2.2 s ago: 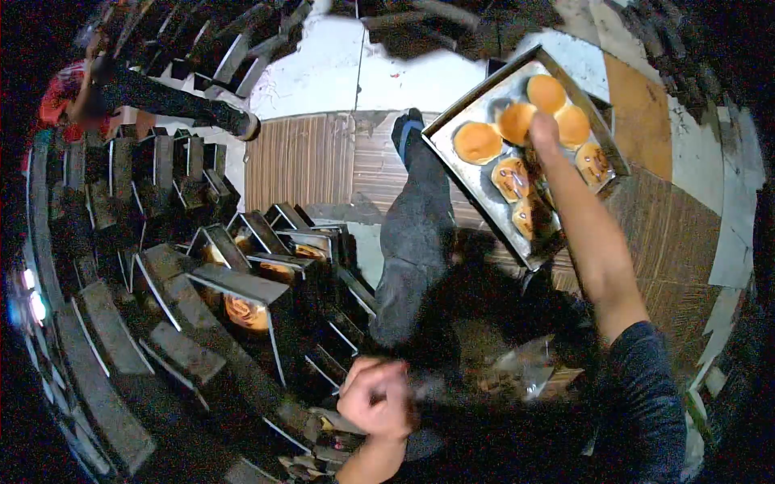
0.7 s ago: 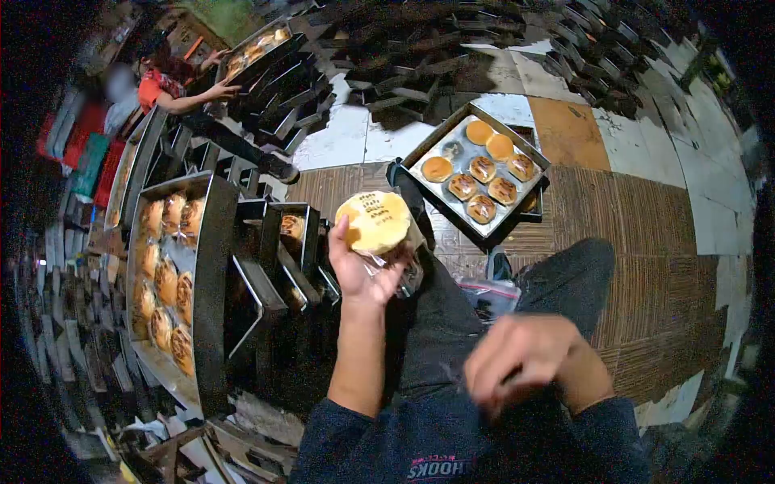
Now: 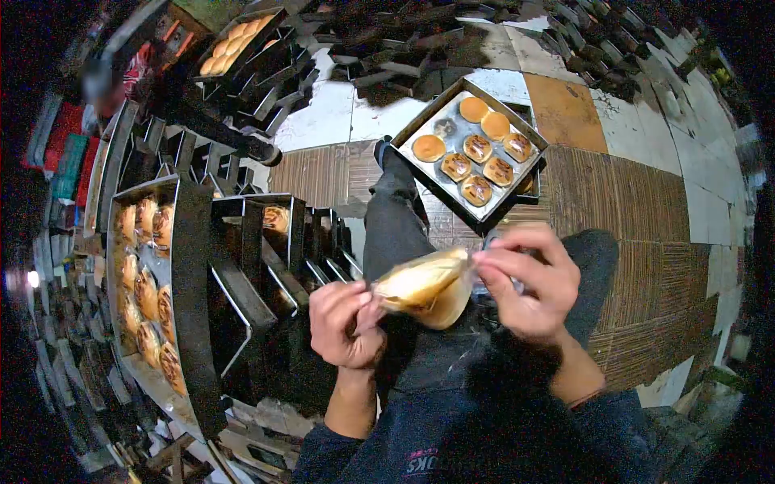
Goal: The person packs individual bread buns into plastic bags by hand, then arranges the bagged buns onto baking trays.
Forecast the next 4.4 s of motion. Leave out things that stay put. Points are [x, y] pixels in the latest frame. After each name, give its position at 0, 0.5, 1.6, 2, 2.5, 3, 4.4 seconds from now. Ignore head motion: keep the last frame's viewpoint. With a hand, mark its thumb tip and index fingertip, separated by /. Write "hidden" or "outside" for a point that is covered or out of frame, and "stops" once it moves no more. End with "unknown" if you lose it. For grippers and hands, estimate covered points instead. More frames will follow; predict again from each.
round golden bun: [426, 288] [413, 259] [450, 127] stops
clear plastic bag: [426, 286] [411, 251] [450, 127] stops
left hand: [369, 288]/[365, 284] [367, 247]/[363, 246] [429, 326]/[433, 298] [428, 187]/[418, 160] [367, 331]/[361, 320] [476, 338]/[475, 313] [433, 205]/[434, 204]
right hand: [477, 264]/[482, 255] [400, 223]/[410, 225] [461, 132]/[467, 135] [482, 320]/[477, 307] [498, 283]/[503, 263] [505, 291]/[501, 275] [532, 206]/[529, 203]

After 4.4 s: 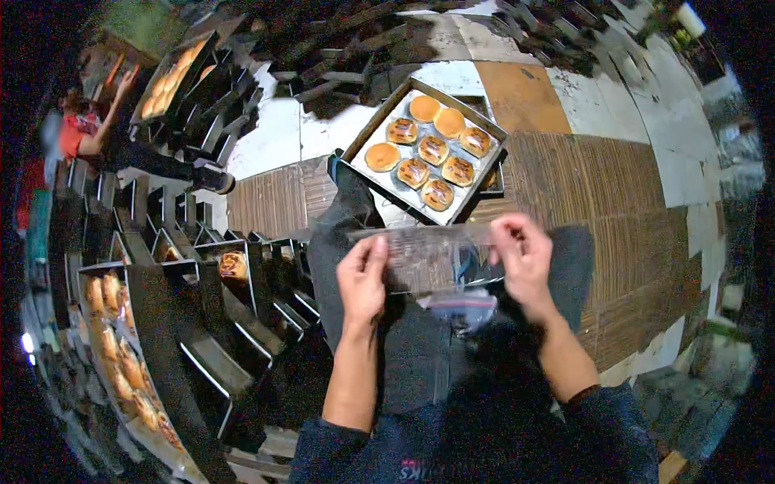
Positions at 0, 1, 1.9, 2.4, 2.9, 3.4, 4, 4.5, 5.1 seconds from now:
round golden bun: [381, 157] [388, 146] [386, 166] [411, 157] [464, 287] [403, 390] [404, 289] [350, 285] [325, 277]
clear plastic bag: [436, 257] [363, 219] [356, 227] [353, 227] [389, 264] [335, 387] [403, 305] [363, 303] [333, 290]
left hand: [385, 243]/[387, 239] [317, 227]/[321, 233] [307, 228]/[313, 237] [302, 230]/[308, 236] [352, 297]/[355, 250] [341, 468]/[341, 325] [348, 306]/[370, 271] [319, 286]/[346, 252] [288, 288]/[327, 250]
right hand: [494, 232]/[491, 228] [412, 144]/[417, 143] [382, 165]/[405, 152] [420, 153]/[415, 144] [468, 315]/[473, 282] [462, 406]/[434, 417] [419, 401]/[419, 388] [484, 456]/[485, 446] [459, 351]/[461, 340]

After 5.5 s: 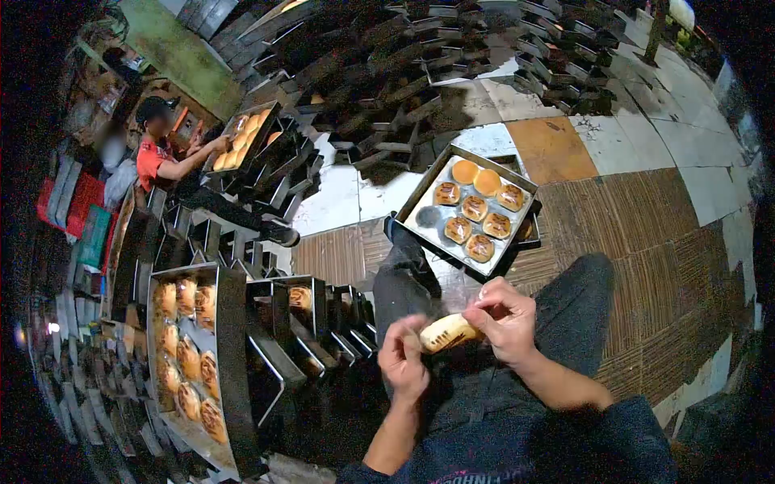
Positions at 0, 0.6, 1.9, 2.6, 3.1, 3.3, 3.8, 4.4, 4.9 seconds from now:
round golden bun: [449, 333] [392, 342] [418, 296] [413, 321] [413, 299] [421, 337] [417, 315] [426, 213] [426, 213]
clear plastic bag: [449, 329] [395, 339] [418, 296] [413, 321] [411, 294] [421, 337] [414, 315] [426, 213] [426, 213]
left hand: [414, 333]/[416, 319] [332, 335]/[337, 336] [363, 309]/[362, 308] [361, 335]/[357, 330] [365, 302]/[366, 307] [380, 354]/[381, 359] [346, 305]/[354, 306] [471, 320]/[470, 316] [457, 299]/[458, 296]
right hand: [465, 315]/[470, 309] [475, 330]/[473, 313] [415, 266]/[417, 277] [432, 308]/[429, 303] [409, 264]/[417, 273] [442, 315]/[449, 331] [407, 311]/[399, 278] [463, 280]/[472, 285] [521, 260]/[519, 256]

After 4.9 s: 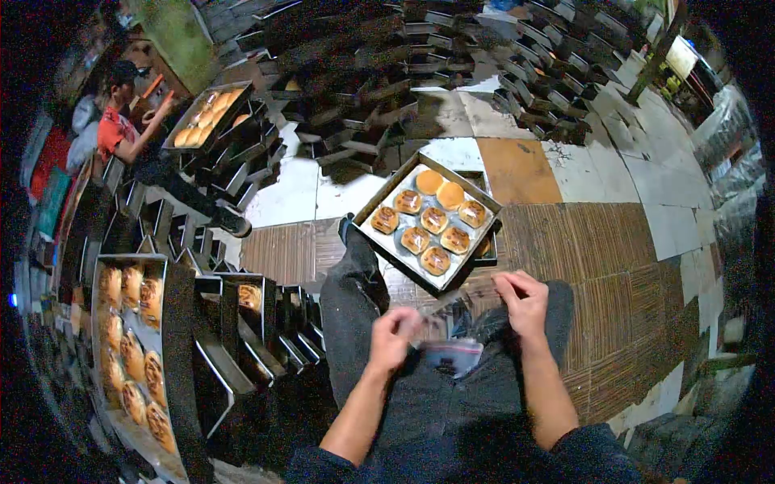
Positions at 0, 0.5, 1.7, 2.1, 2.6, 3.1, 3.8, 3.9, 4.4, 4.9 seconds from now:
round golden bun: [451, 195] [451, 195] [466, 198] [421, 296] [369, 336] [335, 300] [352, 300] [327, 296] [348, 310] [386, 344]
clear plastic bag: [458, 312] [378, 345] [408, 359] [388, 308] [313, 302] [339, 299] [352, 302] [333, 304] [351, 320] [388, 343]
left hand: [419, 318]/[419, 314] [326, 279]/[326, 283] [326, 274]/[327, 277] [346, 280]/[345, 280] [310, 399]/[345, 333] [303, 335]/[338, 297] [327, 312]/[354, 286] [307, 313]/[336, 284] [322, 324]/[355, 302] [337, 355]/[331, 349]
right hand: [490, 285]/[488, 280] [443, 223]/[449, 225] [474, 190]/[464, 187] [440, 298]/[426, 270] [417, 394]/[380, 385] [411, 412]/[392, 400] [405, 445]/[407, 438] [417, 444]/[416, 437] [415, 355]/[417, 345] [419, 333]/[422, 326]

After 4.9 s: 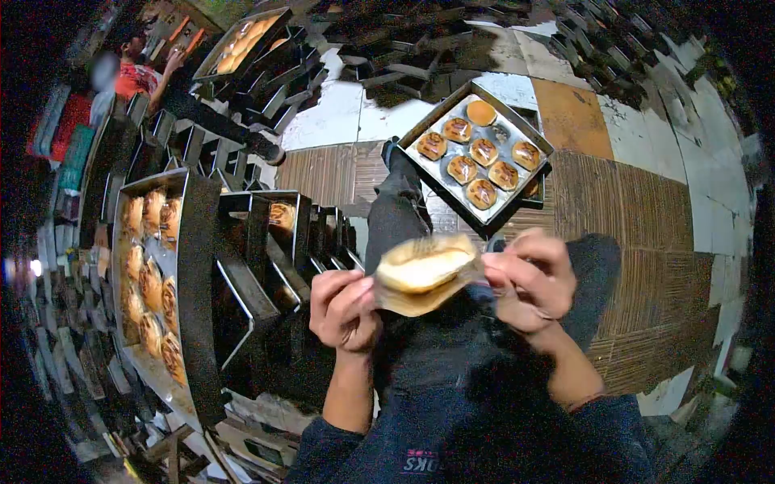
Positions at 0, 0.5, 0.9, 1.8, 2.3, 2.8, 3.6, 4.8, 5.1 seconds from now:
round golden bun: [425, 273] [422, 243] [410, 302] [507, 132] stops
round golden bun: [481, 113] [481, 113] [481, 113] [481, 113] [481, 113] [481, 113] [480, 115] [454, 278] [433, 318]
clear plastic bag: [425, 273] [419, 238] [411, 301] [507, 132] stops
clear plastic bag: hidden hidden hidden hidden hidden [498, 219] [407, 128] [380, 230] [345, 289]
left hand: [376, 277]/[369, 270] [370, 227]/[366, 225] [368, 311]/[366, 311] [465, 254]/[461, 244] [498, 275]/[480, 269] [471, 245]/[468, 237] [374, 176]/[371, 183] [379, 285]/[431, 229] [350, 376]/[370, 250]
right hand: [476, 260]/[482, 251] [416, 197]/[423, 203] [459, 267]/[459, 282] [510, 187]/[511, 188] [507, 273]/[508, 264] [542, 204]/[537, 201] [469, 107]/[476, 108] [478, 324]/[455, 303] [468, 354]/[441, 351]

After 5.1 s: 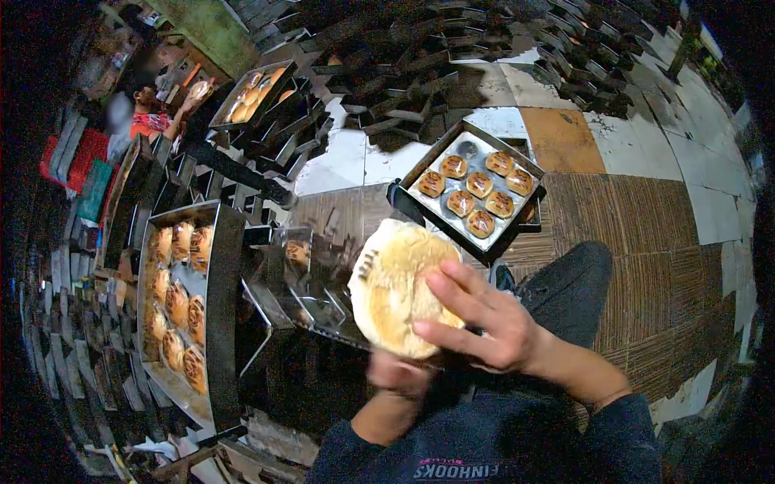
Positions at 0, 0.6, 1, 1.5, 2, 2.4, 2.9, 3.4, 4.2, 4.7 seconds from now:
round golden bun: [454, 167] [454, 167] [454, 167] [454, 167] [454, 167] [454, 167] [454, 167] [454, 167] [366, 91] [146, 275]
round golden bun: [431, 184] [431, 184] [431, 184] [431, 184] [431, 184] [431, 184] [431, 184] [431, 184] [354, 142] [162, 328]
round golden bun: [500, 163] [500, 163] [500, 163] [500, 163] [500, 163] [500, 163] [500, 163] [500, 163] [440, 64] [152, 207]
round golden bun: [406, 289] [384, 244] [393, 244] [403, 270] [393, 252] [411, 292] [426, 215] [423, 125] [341, 69] [122, 259]
clear plastic bag: [454, 167] [454, 167] [454, 167] [454, 167] [454, 167] [454, 167] [454, 167] [454, 167] [366, 91] [146, 275]
clear plastic bag: [431, 184] [431, 184] [431, 184] [431, 184] [431, 184] [431, 184] [431, 184] [431, 184] [354, 142] [162, 328]
clear plastic bag: [500, 163] [500, 163] [500, 163] [500, 163] [500, 163] [500, 163] [500, 163] [500, 163] [440, 64] [152, 207]
clear plastic bag: [345, 281] [389, 255] [399, 257] [406, 271] [392, 248] [411, 292] [426, 217] [423, 125] [341, 69] [122, 259]
square metal baking tray: [471, 188] [471, 188] [471, 188] [471, 188] [471, 188] [471, 188] [471, 188] [475, 191] [419, 149] [175, 278]
left hand: [344, 335]/[362, 250] [346, 251]/[380, 220] [358, 245]/[397, 228] [371, 282]/[369, 275] [373, 252]/[370, 252] [384, 324]/[381, 325] [362, 257]/[368, 260] [385, 261]/[380, 256] [410, 269]/[401, 269] [404, 276]/[393, 271]
right hand: [447, 333]/[419, 324] [441, 340]/[427, 329] [450, 303]/[451, 289] [450, 261]/[450, 250] [406, 226]/[414, 230] [448, 291]/[454, 305] [434, 210]/[444, 197] [501, 236]/[503, 241] [581, 239]/[575, 246] [240, 299]/[241, 277]

